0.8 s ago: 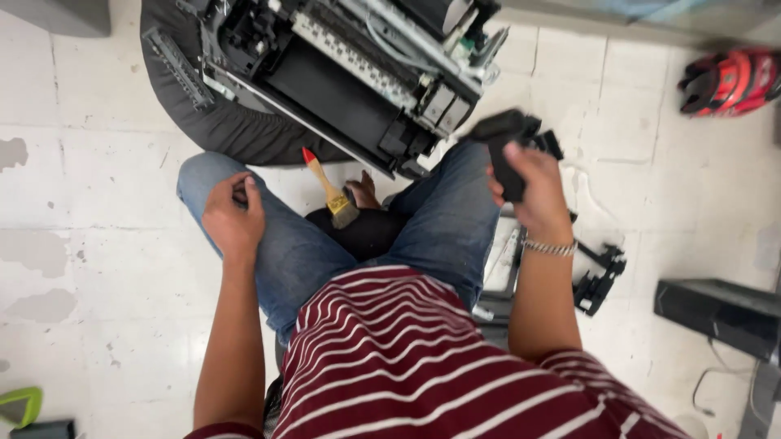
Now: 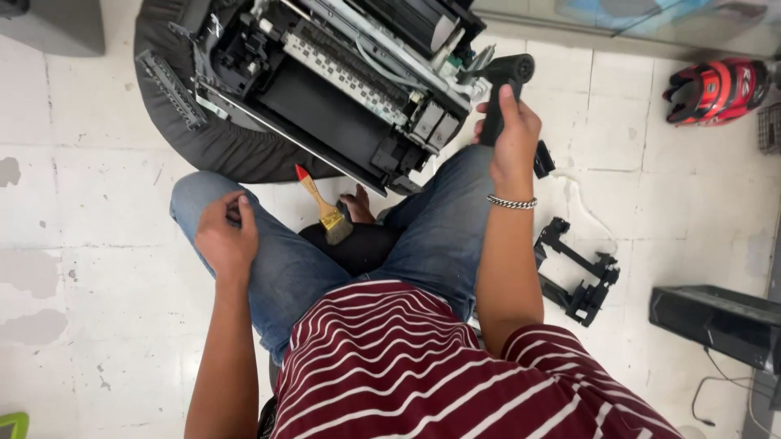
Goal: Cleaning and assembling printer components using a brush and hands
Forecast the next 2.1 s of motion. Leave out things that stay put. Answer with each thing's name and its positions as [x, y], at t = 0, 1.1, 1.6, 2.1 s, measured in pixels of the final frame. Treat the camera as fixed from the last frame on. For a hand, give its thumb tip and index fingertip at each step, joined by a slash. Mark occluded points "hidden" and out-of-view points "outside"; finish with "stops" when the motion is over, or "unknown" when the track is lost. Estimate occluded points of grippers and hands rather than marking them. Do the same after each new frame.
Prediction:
black handheld air blower: [503, 91] [499, 63] [462, 45] outside
right hand: [507, 85]/[488, 101] [492, 72]/[495, 75] [453, 63]/[473, 52] outside

